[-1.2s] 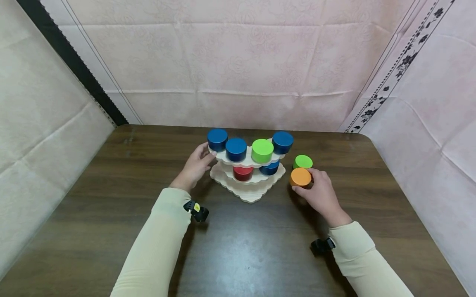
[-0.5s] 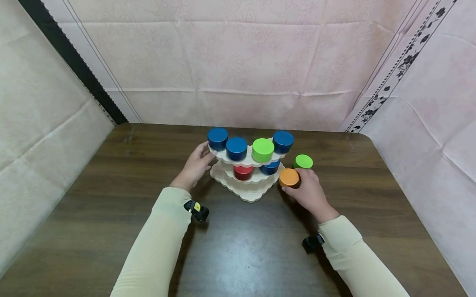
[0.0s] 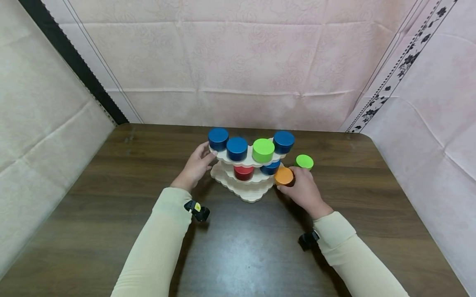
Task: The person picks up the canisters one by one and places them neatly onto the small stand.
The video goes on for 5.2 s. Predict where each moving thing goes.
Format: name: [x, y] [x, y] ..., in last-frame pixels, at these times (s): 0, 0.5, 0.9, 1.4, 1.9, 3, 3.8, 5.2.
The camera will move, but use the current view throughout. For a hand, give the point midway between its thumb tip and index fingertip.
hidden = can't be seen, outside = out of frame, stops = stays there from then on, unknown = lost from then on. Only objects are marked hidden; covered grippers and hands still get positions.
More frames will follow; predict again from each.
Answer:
right hand: [283, 179] [278, 176] [274, 175] [271, 174] [272, 174] [297, 167] [303, 163] [305, 165]

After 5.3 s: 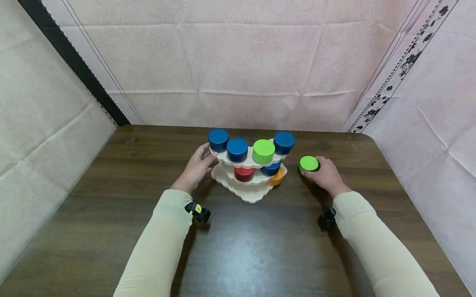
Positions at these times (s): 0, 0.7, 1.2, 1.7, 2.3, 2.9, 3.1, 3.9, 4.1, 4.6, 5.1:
green canister: [309, 165] [306, 169] [305, 174] [298, 179] [286, 185] [272, 191] [270, 192] [261, 192] [260, 192] [257, 191] [255, 190]
right hand: [307, 166] [304, 170] [303, 175] [295, 181] [285, 187] [271, 192] [268, 194] [259, 195] [258, 194] stops

